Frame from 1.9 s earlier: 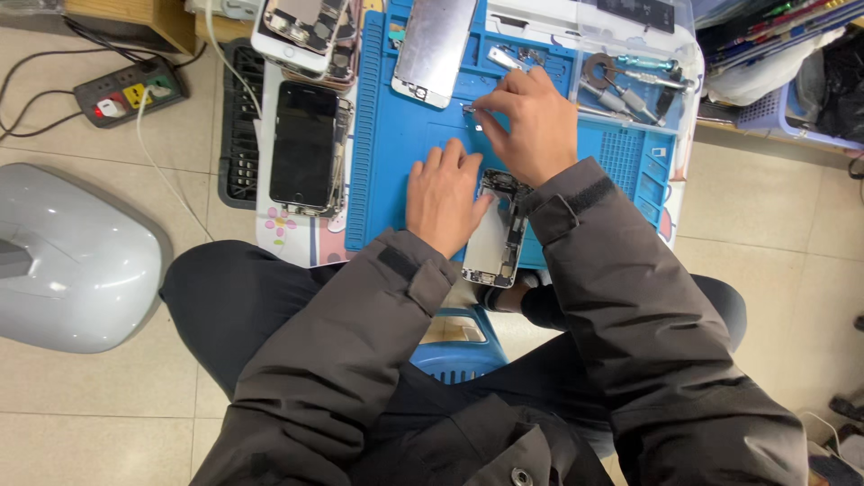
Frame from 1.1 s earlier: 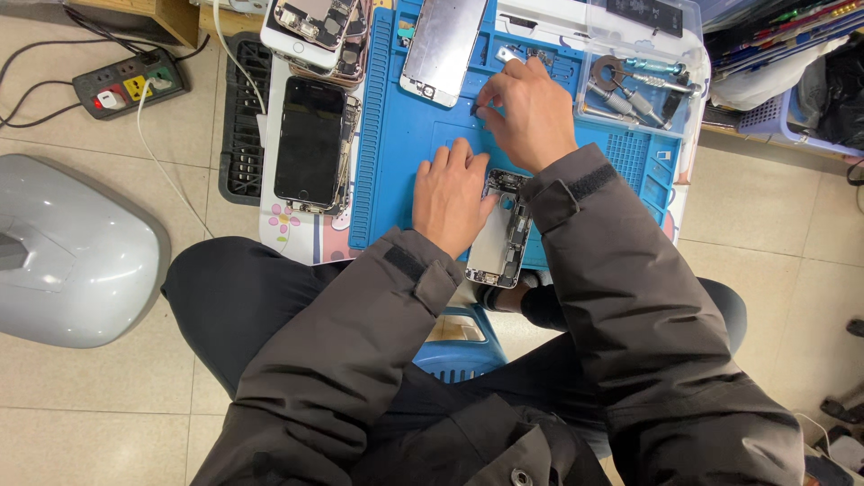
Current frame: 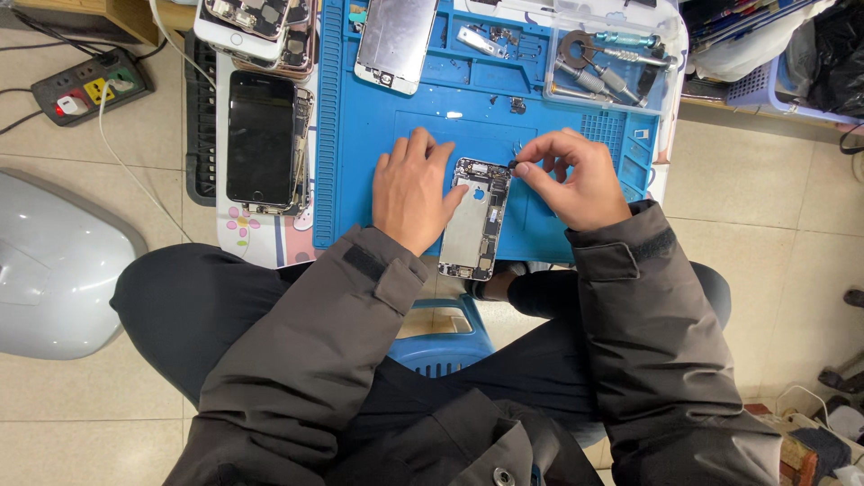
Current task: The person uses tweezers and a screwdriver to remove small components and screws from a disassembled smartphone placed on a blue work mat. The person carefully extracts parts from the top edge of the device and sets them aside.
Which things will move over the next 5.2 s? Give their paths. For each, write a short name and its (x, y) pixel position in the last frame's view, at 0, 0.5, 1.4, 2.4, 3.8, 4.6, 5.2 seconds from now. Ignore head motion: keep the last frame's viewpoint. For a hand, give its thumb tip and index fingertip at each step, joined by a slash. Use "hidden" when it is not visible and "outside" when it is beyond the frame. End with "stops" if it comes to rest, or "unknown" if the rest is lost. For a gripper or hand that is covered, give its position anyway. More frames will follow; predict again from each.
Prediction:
small black phone component: (513, 163) (475, 166) (468, 165) (479, 175) stops
left hand: (462, 185)/(448, 150) (461, 186)/(446, 153) (462, 187)/(454, 151) (454, 191)/(458, 169) stops
right hand: (525, 163)/(521, 160) (483, 159)/(482, 159) (474, 160)/(476, 164) (488, 178)/(489, 174) (487, 172)/(490, 175) (489, 172)/(492, 173) (492, 165)/(496, 173)

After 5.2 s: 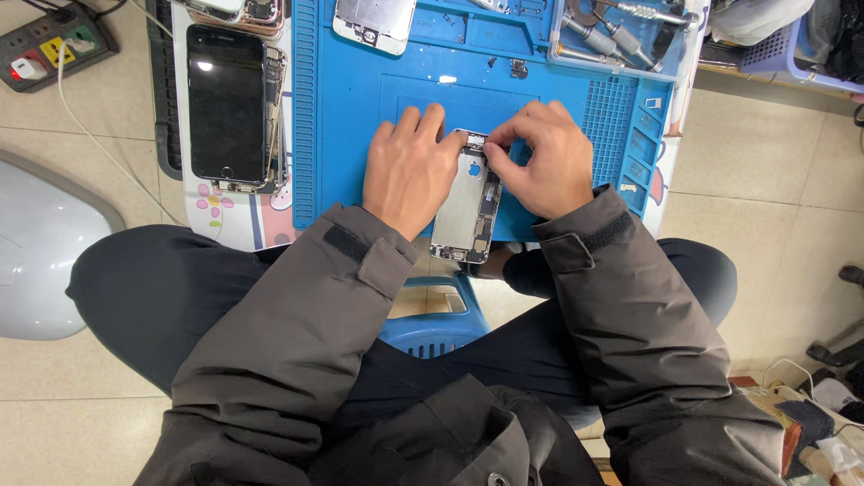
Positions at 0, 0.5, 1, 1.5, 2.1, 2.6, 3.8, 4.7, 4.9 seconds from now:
left hand: (456, 145)/(457, 140) (459, 140)/(458, 142) (451, 145)/(458, 140) (452, 142)/(459, 136) (457, 145)/(459, 141) (464, 144)/(458, 141) (479, 143)/(452, 144) stops
right hand: (491, 140)/(495, 148) (493, 134)/(497, 145) (487, 123)/(490, 130) (491, 137)/(495, 149) (484, 147)/(494, 156) (481, 150)/(492, 158) (492, 146)/(491, 154) (493, 151)/(490, 152) (516, 135)/(510, 130)

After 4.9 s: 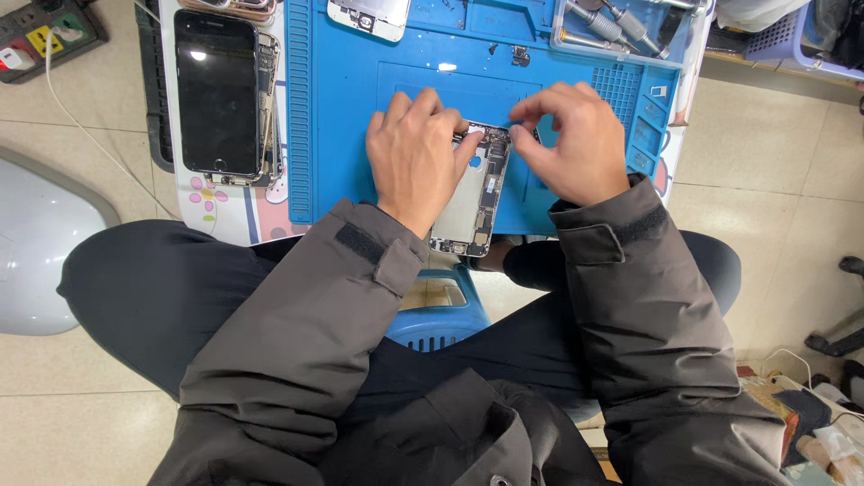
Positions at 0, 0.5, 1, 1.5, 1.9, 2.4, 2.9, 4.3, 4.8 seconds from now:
right hand: (518, 125)/(512, 120) (487, 140)/(499, 125) (490, 131)/(496, 125) stops

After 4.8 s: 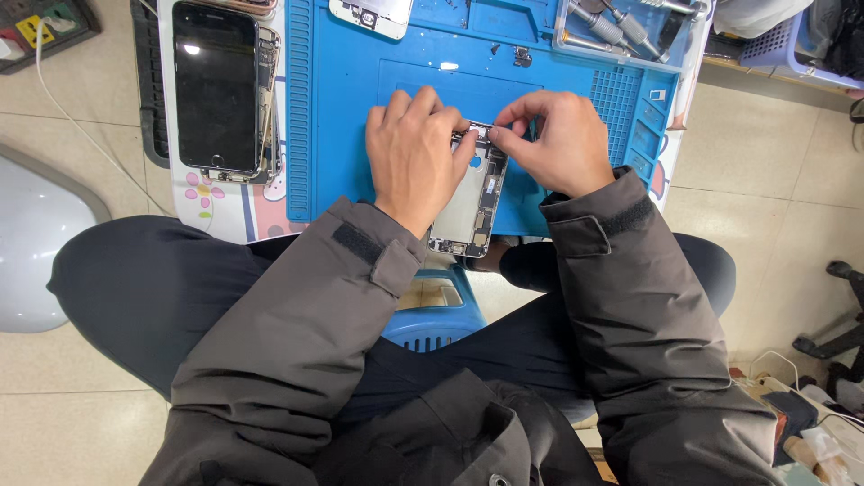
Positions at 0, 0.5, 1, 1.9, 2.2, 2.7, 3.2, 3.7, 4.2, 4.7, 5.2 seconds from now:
curved metal tweezers: hidden hidden hidden (535, 142) (538, 140) (521, 148) stops
right hand: (492, 128)/(498, 128) (480, 128)/(497, 128) (480, 130)/(497, 129) (535, 148)/(542, 142) (527, 139)/(516, 117) (506, 135)/(495, 131) (503, 136)/(493, 134) stops

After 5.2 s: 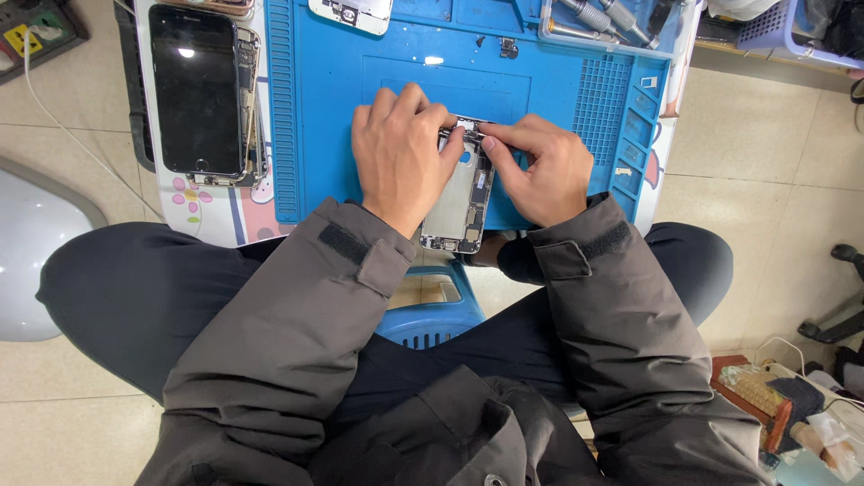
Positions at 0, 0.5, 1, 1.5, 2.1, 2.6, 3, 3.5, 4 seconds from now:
curved metal tweezers: (505, 144) (498, 139) (491, 137) (488, 140) (521, 126) (517, 143) (523, 157) stops
right hand: (487, 136)/(481, 124) (482, 135)/(480, 134) (480, 140)/(477, 135) (490, 141)/(481, 135) (503, 121)/(507, 117) (516, 132)/(512, 136) (501, 145)/(500, 141) stops

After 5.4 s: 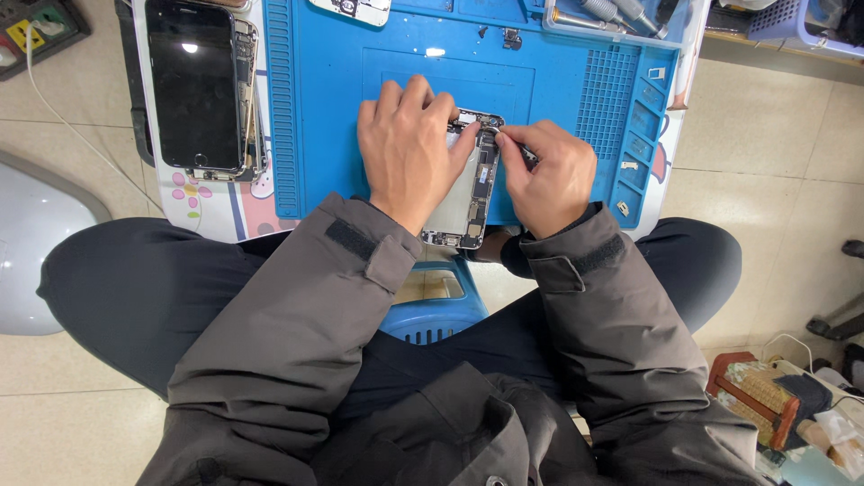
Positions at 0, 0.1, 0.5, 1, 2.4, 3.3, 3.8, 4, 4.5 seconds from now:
curved metal tweezers: (525, 154) (525, 154) (528, 153) (526, 152) (526, 152) (573, 113) (537, 136) stops
left hand: (477, 123)/(441, 120) (477, 123)/(442, 120) (475, 121)/(441, 117) (473, 122)/(441, 117) (478, 121)/(442, 118) (472, 140)/(446, 121) stops
right hand: (503, 134)/(499, 132) (501, 135)/(498, 131) (505, 131)/(500, 130) (502, 133)/(498, 131) (500, 134)/(498, 130) (559, 105)/(556, 113) (509, 124)/(504, 125) (505, 129)/(501, 119) (502, 130)/(499, 119)

